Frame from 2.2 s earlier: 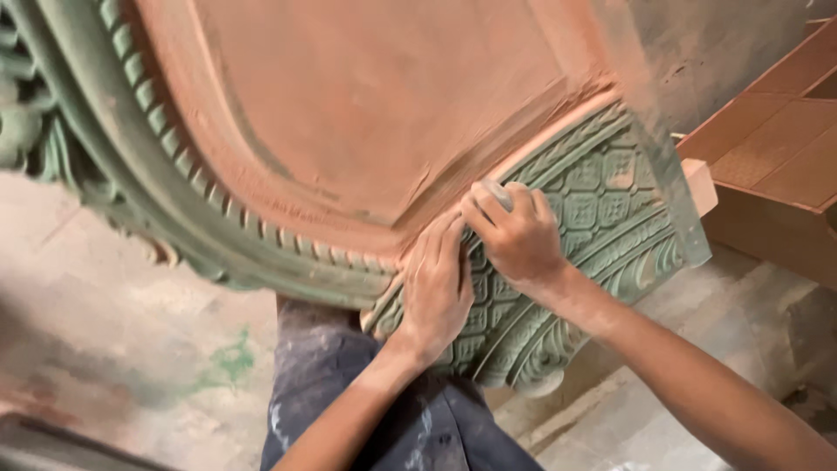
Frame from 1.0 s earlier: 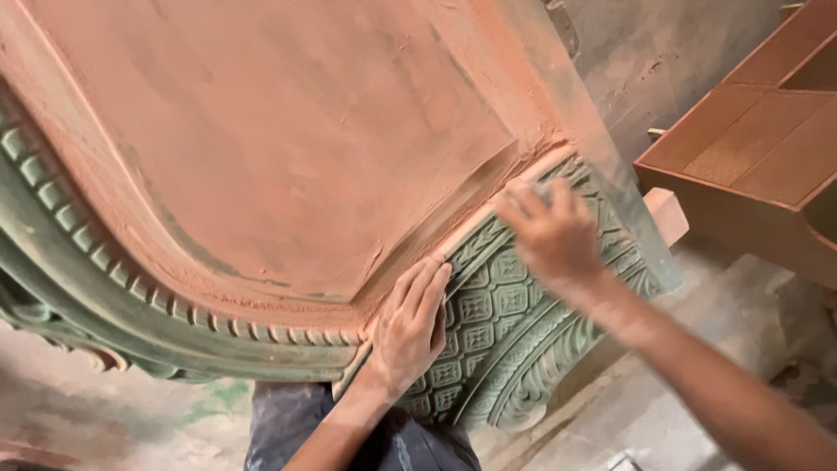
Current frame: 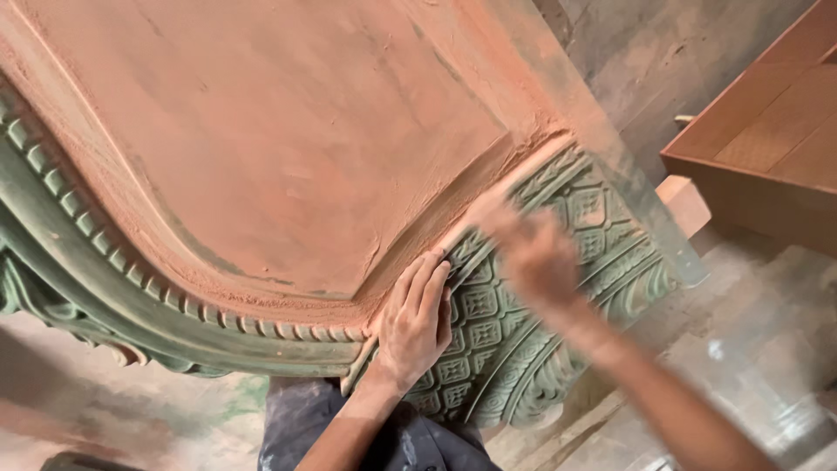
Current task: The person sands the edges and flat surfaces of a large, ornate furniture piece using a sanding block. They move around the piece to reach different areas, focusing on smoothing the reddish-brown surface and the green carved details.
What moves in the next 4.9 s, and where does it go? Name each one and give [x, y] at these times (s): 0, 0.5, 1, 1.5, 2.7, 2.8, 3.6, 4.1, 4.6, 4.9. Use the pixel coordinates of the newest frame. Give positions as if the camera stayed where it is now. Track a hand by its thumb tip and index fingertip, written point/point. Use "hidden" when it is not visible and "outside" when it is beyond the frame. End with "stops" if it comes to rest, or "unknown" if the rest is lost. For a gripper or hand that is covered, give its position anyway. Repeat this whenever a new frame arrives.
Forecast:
small gray sanding block: [579, 151] [582, 146] [548, 170] [489, 201] [444, 257] [441, 261] [390, 339] [361, 385] [382, 357] [396, 339]
left hand: [443, 289]/[444, 260] [442, 283]/[438, 251] [438, 293]/[433, 260] [363, 365]/[358, 340] [331, 384]/[317, 371] [328, 388]/[315, 375] [312, 409]/[291, 393] [312, 414]/[290, 397] [355, 417]/[350, 379] [372, 406]/[360, 366]
right hand: [516, 227]/[488, 201] [564, 172]/[541, 152] [519, 172]/[519, 174] [474, 210]/[465, 217] [392, 310]/[397, 310] [420, 277]/[433, 279] [403, 324]/[388, 312] [369, 387]/[354, 378] [409, 336]/[398, 323] [379, 355]/[374, 319]

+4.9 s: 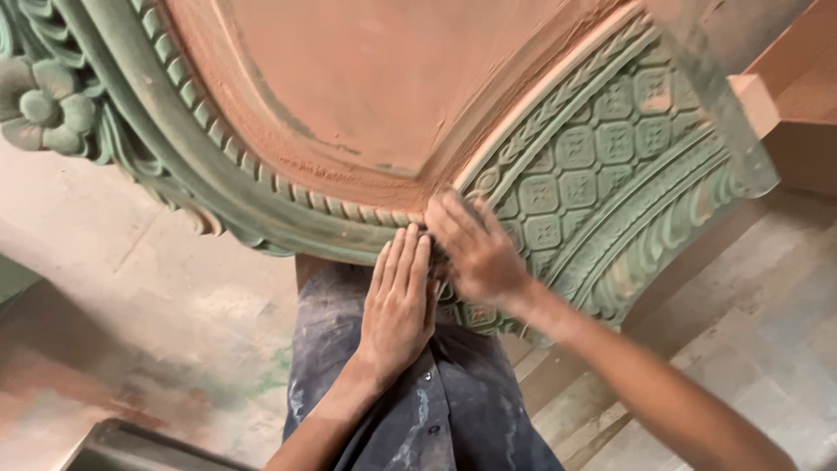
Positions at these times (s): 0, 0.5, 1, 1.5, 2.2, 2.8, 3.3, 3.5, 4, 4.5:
small gray sanding block: [458, 209] [515, 125] [462, 132] [484, 106] [522, 63] [462, 147] [458, 143] [432, 160] [468, 233] [661, 404]
left hand: [434, 278]/[422, 233] [496, 214]/[482, 167] [440, 184]/[428, 139] [468, 91]/[463, 38] [384, 107]/[405, 60] [375, 148]/[398, 102] [373, 168]/[395, 127] [383, 167]/[391, 127] [457, 239]/[451, 244] [657, 316]/[656, 271]
right hand: [440, 229]/[436, 187] [499, 176]/[493, 138] [420, 169]/[465, 125] outside [446, 67]/[525, 57] [376, 154]/[452, 151] [400, 166]/[449, 149] [418, 203]/[451, 170] [462, 253]/[469, 242] [662, 412]/[663, 409]

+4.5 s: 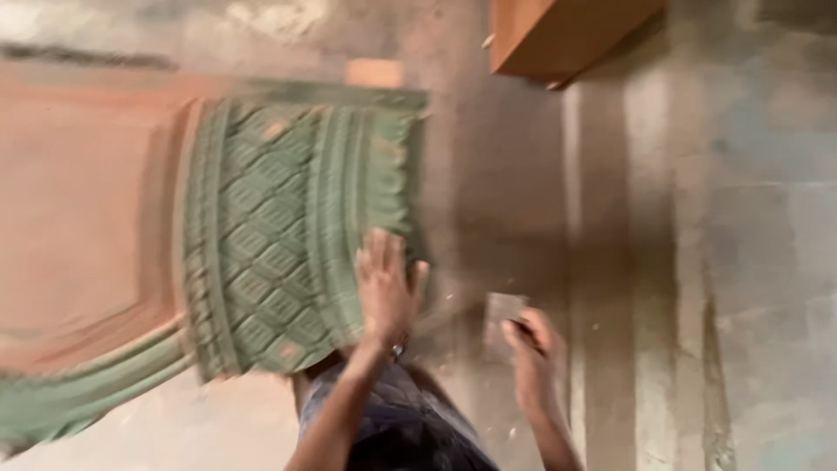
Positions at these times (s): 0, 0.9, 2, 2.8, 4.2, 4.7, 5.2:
small gray sanding block: [505, 322] [442, 83] [398, 113] [103, 89] [64, 108] [31, 118] outside
left hand: [421, 265]/[392, 238] [431, 136]/[410, 116] [357, 151]/[325, 151] [297, 77]/[291, 115] [227, 91]/[255, 124] [211, 92]/[237, 126] outside/[1, 109]
right hand: [508, 327]/[512, 324] [463, 98]/[447, 83] [426, 102]/[391, 120] [142, 88]/[121, 106] [53, 111]/[70, 122] [51, 122]/[64, 128] outside

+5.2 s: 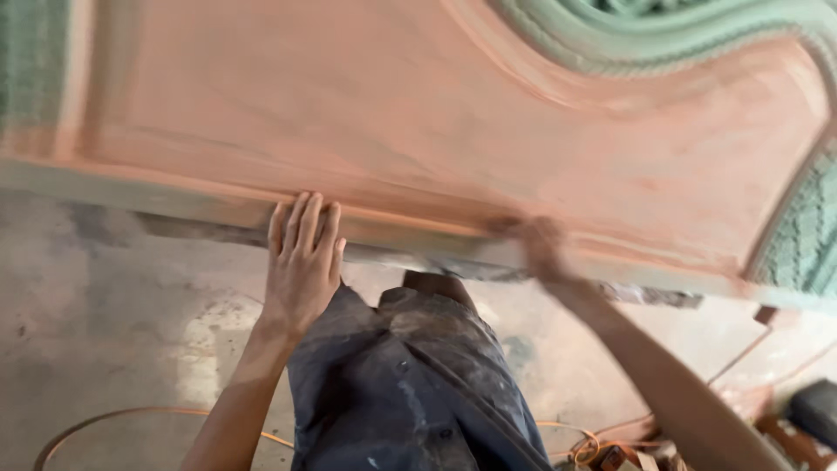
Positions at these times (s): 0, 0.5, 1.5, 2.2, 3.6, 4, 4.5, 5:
small gray sanding block: [507, 232] [472, 244] [611, 254] [686, 264] [702, 281] [693, 281] [685, 278] [693, 282]
left hand: [339, 240]/[329, 203] [381, 245]/[377, 218] [562, 273]/[566, 247] [715, 274]/[699, 264] [696, 296]/[722, 281] [700, 290]/[720, 275] [694, 285]/[710, 275] [705, 289]/[720, 279]
right hand: [484, 211]/[482, 201] [475, 239]/[464, 222] [611, 276]/[602, 248] [655, 277]/[661, 267] [775, 269]/[792, 274] [774, 269]/[790, 273] stops

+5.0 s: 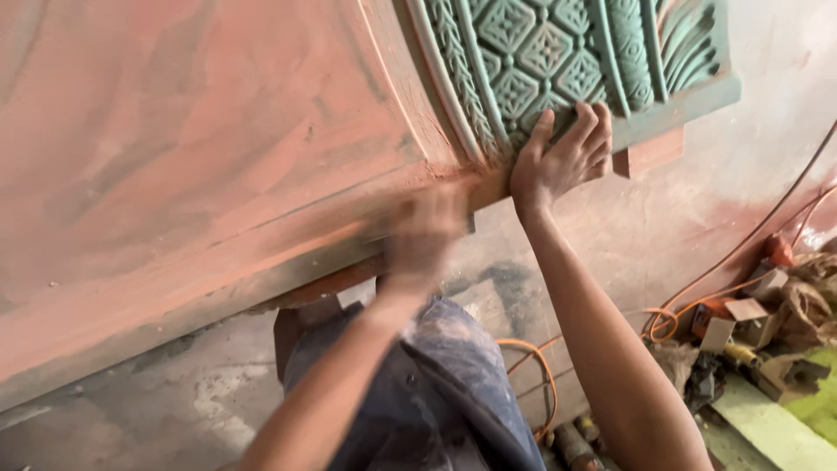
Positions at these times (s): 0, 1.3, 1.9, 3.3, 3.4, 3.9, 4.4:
small gray sanding block: [416, 213] [389, 223] [376, 224] [185, 317] [290, 267] [188, 283] [291, 257]
left hand: [448, 209]/[453, 187] [431, 225]/[432, 193] [414, 220]/[422, 196] [240, 293]/[227, 276] [339, 264]/[327, 239] [195, 309]/[205, 304] [141, 364]/[132, 352]
right hand: [547, 115]/[576, 107] [551, 113]/[578, 107] [552, 110]/[580, 105] [554, 111]/[579, 105] [557, 110]/[581, 106] [300, 277]/[289, 246] [309, 268]/[264, 250]

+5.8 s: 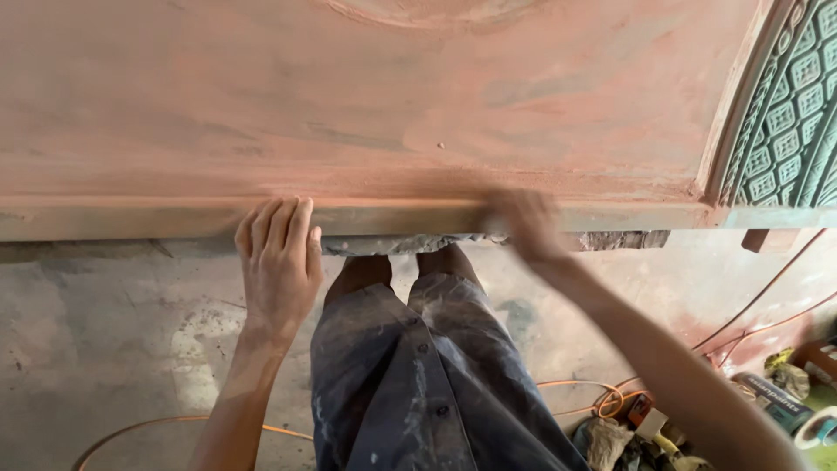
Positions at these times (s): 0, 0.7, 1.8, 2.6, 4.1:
small gray sanding block: [507, 212] [483, 213] [408, 210] [232, 216] [256, 204]
left hand: [317, 231]/[308, 202] [258, 229]/[249, 200] [89, 238]/[87, 210] [133, 247]/[137, 221] [125, 249]/[111, 209]
right hand: [503, 223]/[482, 199] [471, 200]/[460, 189] [399, 218]/[378, 198] [211, 239]/[193, 202] [248, 215]/[208, 192]

